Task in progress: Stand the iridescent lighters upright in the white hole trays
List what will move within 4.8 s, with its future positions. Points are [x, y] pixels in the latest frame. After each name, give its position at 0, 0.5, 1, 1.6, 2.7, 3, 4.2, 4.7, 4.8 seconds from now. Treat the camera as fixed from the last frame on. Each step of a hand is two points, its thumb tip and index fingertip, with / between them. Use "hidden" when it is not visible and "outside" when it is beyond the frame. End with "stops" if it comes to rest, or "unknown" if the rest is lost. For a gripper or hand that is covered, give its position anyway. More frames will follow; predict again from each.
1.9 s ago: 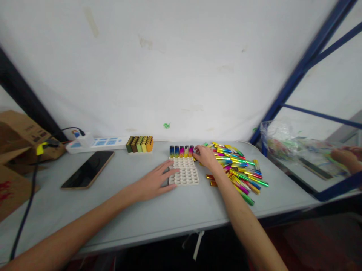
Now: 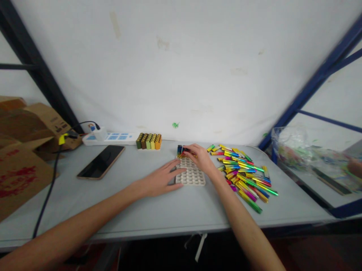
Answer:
blue-gold iridescent lighter: hidden hidden hidden [204, 155] [185, 153] stops
right hand: [185, 152]/[181, 149] [182, 152]/[180, 150] [191, 148]/[187, 142] [206, 157]/[203, 148] [188, 154]/[185, 149] [187, 153]/[184, 149] [186, 152]/[182, 149] [211, 152]/[210, 148] [211, 154]/[209, 149]

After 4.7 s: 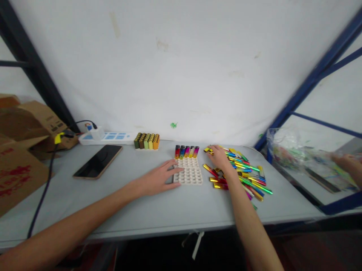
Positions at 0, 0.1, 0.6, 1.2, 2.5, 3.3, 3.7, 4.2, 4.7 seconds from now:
green-gold iridescent lighter: [208, 149] [208, 149] [205, 152] [203, 150] [187, 153] stops
right hand: [209, 152]/[207, 148] [208, 155]/[206, 149] [202, 155]/[202, 150] [205, 153]/[203, 144] [188, 153]/[186, 149] [213, 151]/[216, 148] [211, 152]/[213, 150] [216, 150]/[219, 148] [212, 144]/[211, 143]

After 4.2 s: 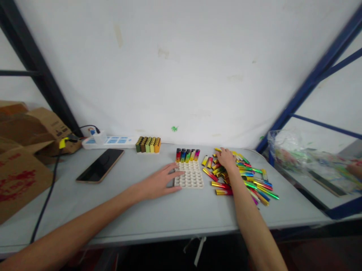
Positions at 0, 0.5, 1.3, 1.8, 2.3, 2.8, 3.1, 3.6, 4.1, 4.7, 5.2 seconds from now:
gold iridescent lighter: [218, 150] [214, 146] [194, 157] stops
red-gold iridescent lighter: hidden hidden hidden hidden hidden hidden hidden [210, 164] [207, 164] [205, 157] [198, 157]
right hand: [218, 152]/[220, 150] [213, 147]/[212, 146] [194, 159]/[195, 155] [195, 157]/[194, 153] [197, 156]/[195, 150] [197, 155]/[193, 153] [197, 155]/[192, 152] [204, 169]/[206, 168] [201, 158]/[201, 156] [202, 158]/[202, 151] [198, 159]/[199, 154]

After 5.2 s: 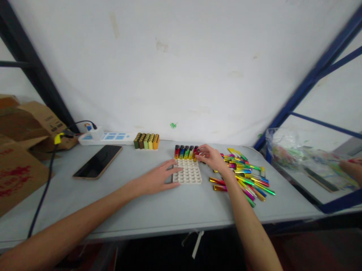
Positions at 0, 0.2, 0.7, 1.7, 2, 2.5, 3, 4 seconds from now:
gold iridescent lighter: hidden hidden hidden [204, 148] [203, 149] [190, 155] [177, 158] [176, 157]
right hand: [196, 156]/[198, 151] [198, 153]/[197, 149] [199, 152]/[197, 150] [201, 153]/[203, 145] [205, 144]/[203, 140] [189, 153]/[189, 146] [176, 154]/[184, 154] [178, 156]/[173, 151]

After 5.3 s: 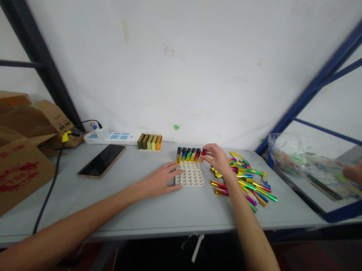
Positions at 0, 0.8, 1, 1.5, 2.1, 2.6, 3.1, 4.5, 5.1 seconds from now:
red-gold iridescent lighter: [203, 155] [184, 158] stops
red-gold iridescent lighter: hidden hidden hidden hidden hidden hidden [208, 158] [189, 158] [189, 157]
right hand: [201, 156]/[202, 150] [186, 157]/[184, 154] [186, 155]/[184, 153] [187, 154]/[183, 151] [186, 155]/[182, 152] [209, 150]/[209, 147] [204, 160]/[206, 152] [189, 156]/[189, 152] [192, 154]/[189, 153]

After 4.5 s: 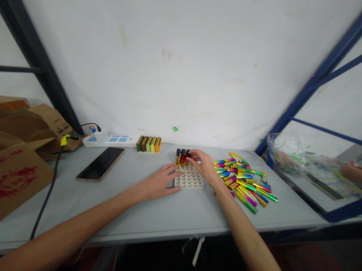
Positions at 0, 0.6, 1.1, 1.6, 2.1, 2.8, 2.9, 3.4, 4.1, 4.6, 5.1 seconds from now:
gold iridescent lighter: hidden hidden [232, 155] [227, 155] [224, 155] [207, 153] [200, 158] [194, 159] stops
right hand: [188, 158]/[188, 154] [191, 156]/[188, 154] [229, 154]/[233, 150] [227, 158]/[228, 159] [225, 156]/[225, 153] [208, 154]/[211, 151] [203, 158]/[205, 153] [196, 159]/[195, 155] [196, 156]/[197, 154] [192, 156]/[198, 156] [191, 157]/[194, 156]

